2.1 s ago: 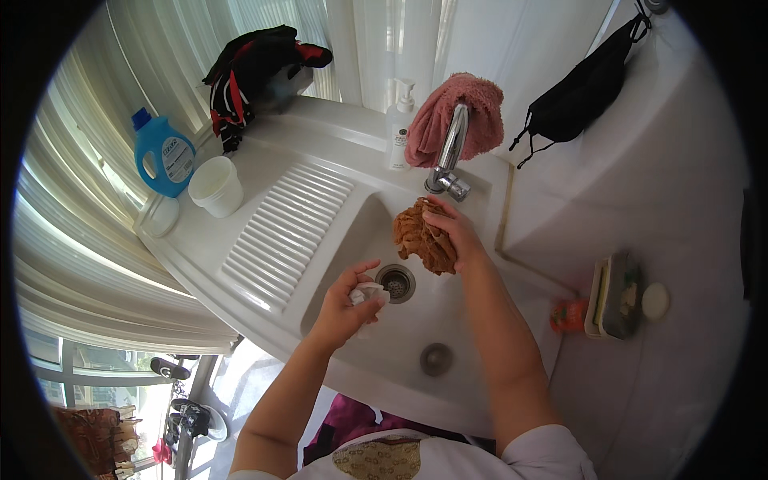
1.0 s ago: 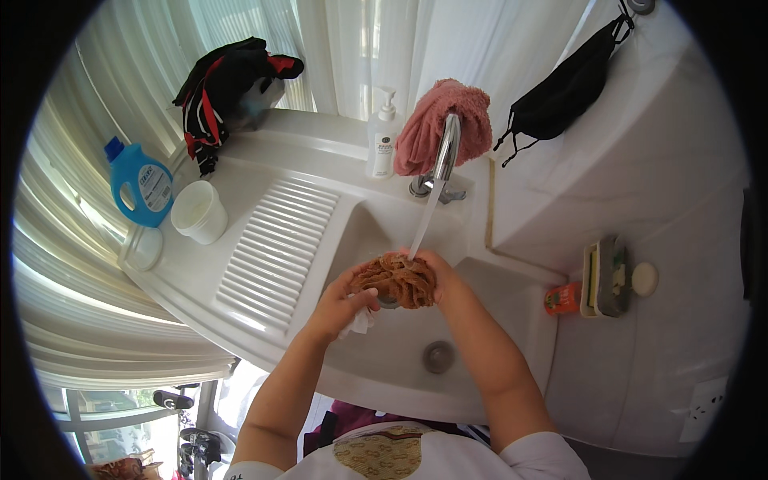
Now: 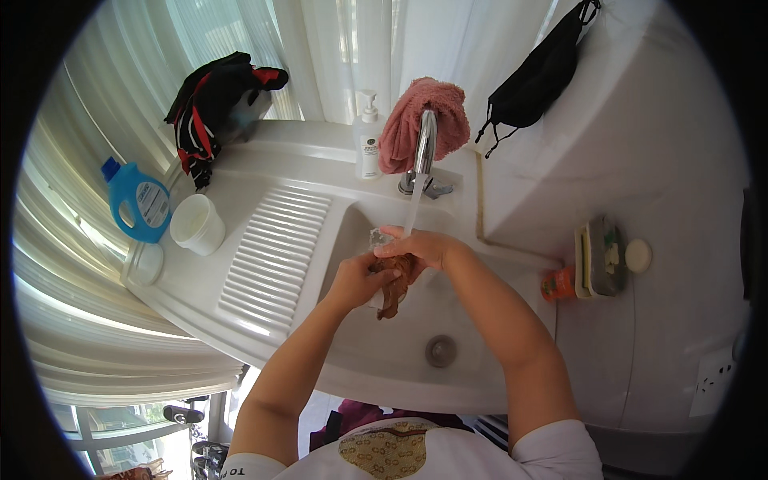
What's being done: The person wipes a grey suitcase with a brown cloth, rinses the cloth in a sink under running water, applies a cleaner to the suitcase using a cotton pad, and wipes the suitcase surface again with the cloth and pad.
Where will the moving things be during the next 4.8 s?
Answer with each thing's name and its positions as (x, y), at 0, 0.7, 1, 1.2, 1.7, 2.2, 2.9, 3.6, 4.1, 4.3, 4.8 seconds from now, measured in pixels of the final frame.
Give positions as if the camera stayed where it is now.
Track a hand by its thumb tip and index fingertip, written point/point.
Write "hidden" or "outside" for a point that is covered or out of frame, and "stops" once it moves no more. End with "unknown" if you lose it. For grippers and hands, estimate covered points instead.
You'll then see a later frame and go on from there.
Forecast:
brown cloth: (397, 278) (384, 248) (403, 270) (398, 266) (393, 271) (393, 257) (385, 262) (371, 268) (396, 280) (384, 289) (381, 285)
white cotton pad: (374, 300) (348, 276) (353, 302) (354, 300) (358, 293) (364, 278) (343, 290) (360, 304) (370, 314) (376, 328) (374, 321)
left hand: (392, 267)/(386, 255) (370, 242)/(373, 249) (373, 284)/(360, 247) (392, 278)/(381, 237) (383, 253)/(390, 243) (386, 233)/(391, 237) (375, 252)/(372, 244) (365, 268)/(365, 257) (365, 267)/(387, 279) (390, 284)/(388, 284) (400, 319)/(393, 295)
right hand: (381, 253)/(386, 234) (395, 258)/(390, 242) (391, 250)/(388, 250) (388, 247)/(394, 255) (398, 265)/(388, 253) (383, 267)/(378, 235) (397, 261)/(397, 246) (438, 189)/(449, 178) (418, 248)/(398, 248) (375, 270)/(378, 268) (376, 284)/(383, 281)

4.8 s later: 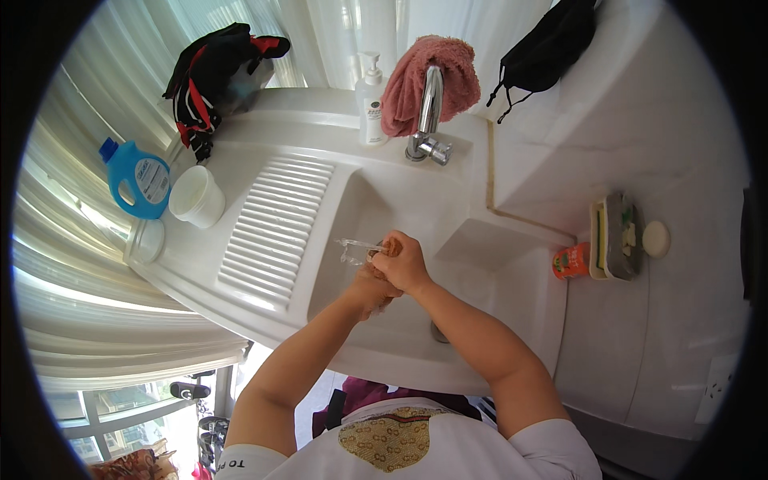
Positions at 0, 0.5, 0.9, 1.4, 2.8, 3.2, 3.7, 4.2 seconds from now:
brown cloth: (384, 256) (391, 240) (394, 258) (392, 250) (401, 298) (394, 280) (395, 257) (394, 261)
white cotton pad: (375, 293) (371, 285) (379, 313) hidden hidden hidden hidden hidden
left hand: (403, 291)/(396, 266) (405, 271)/(406, 251) (421, 298)/(417, 282) (410, 271)/(396, 253) (413, 348)/(417, 343) (410, 323)/(418, 321) (383, 231)/(382, 235) (380, 231)/(381, 243)
right hand: (378, 254)/(386, 251) (383, 233)/(372, 199) (370, 247)/(388, 258) (386, 233)/(395, 245) (375, 283)/(386, 293) (377, 258)/(375, 271) (404, 214)/(397, 234) (402, 218)/(395, 235)

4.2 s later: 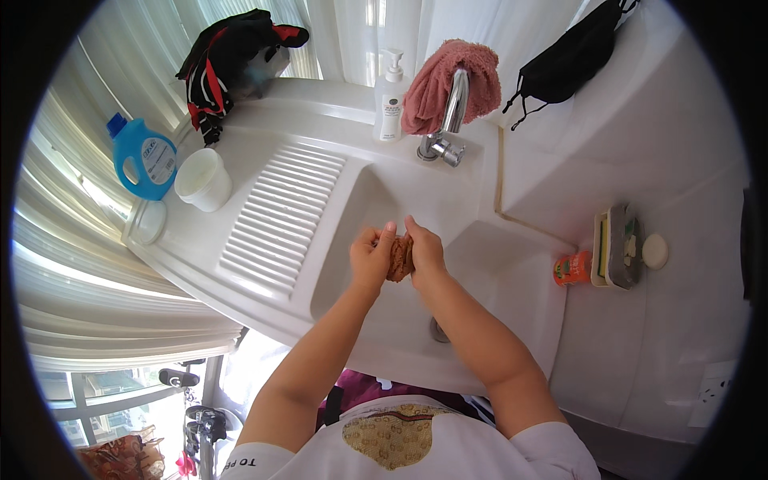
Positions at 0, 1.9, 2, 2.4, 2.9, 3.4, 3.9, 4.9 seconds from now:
brown cloth: (400, 257) outside outside outside outside outside outside outside
left hand: (389, 226)/(388, 239) outside outside outside outside outside outside outside
right hand: (410, 215)/(402, 231) outside outside outside outside outside outside outside

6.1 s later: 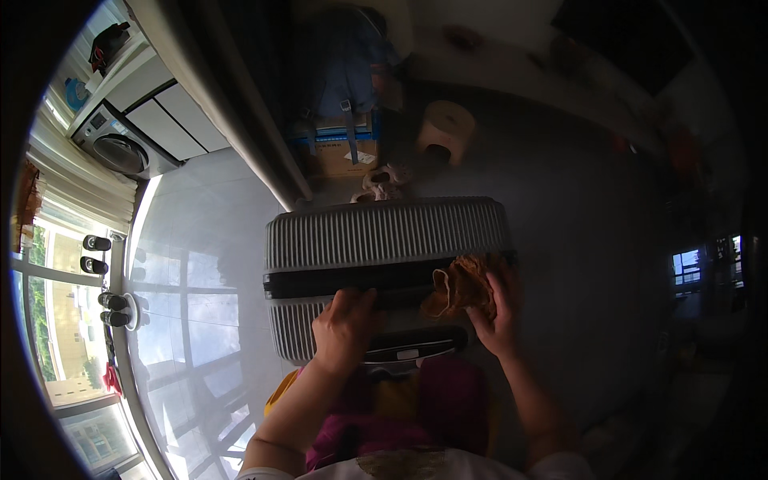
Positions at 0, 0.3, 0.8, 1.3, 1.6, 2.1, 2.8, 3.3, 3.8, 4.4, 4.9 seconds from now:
brown cloth: (462, 286) (487, 279) (477, 295) (426, 368) (433, 312) (346, 293) (361, 310) (321, 270) stops
white cotton pad: hidden hidden (366, 333) (379, 389) (467, 329) (372, 347) (504, 308) (482, 285) (470, 332) (455, 337) (457, 325)
grey ribbed suitcase: (386, 280) (406, 307) (420, 356) (422, 357) (422, 357) (424, 321) (430, 333) (419, 305) (401, 308) (396, 318) (391, 321)
left hand: (377, 312)/(372, 292) (409, 321)/(405, 303) (353, 324)/(357, 300) (313, 379)/(378, 357) (413, 326)/(418, 296) (299, 289)/(293, 277) (376, 333)/(352, 290) (458, 334)/(449, 285) (434, 348)/(433, 303) (417, 359)/(422, 314) (410, 366)/(417, 322)
right hand: (470, 302)/(489, 268) (497, 295)/(516, 270) (477, 308)/(491, 293) (384, 390)/(379, 380) (466, 327)/(475, 324) (376, 351)/(369, 350) (506, 309)/(504, 304) (485, 287)/(485, 280) (478, 332)/(470, 330) (459, 348)/(451, 345) (468, 330)/(457, 334)

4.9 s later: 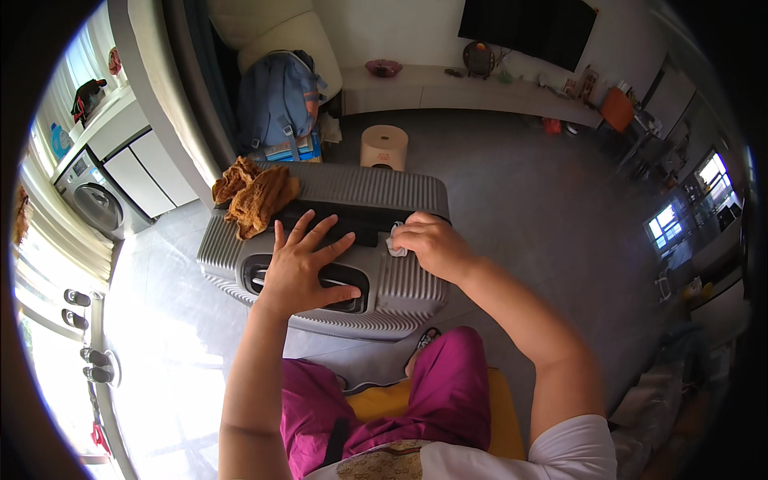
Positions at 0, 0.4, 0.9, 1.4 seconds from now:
white cotton pad: (396, 240) (383, 273) (395, 256) (378, 294)
left hand: (358, 295)/(351, 237) (348, 304)/(345, 247) stops
right hand: (411, 246)/(398, 248) (398, 283)/(389, 287) (407, 260)/(397, 258) (383, 305)/(376, 305)

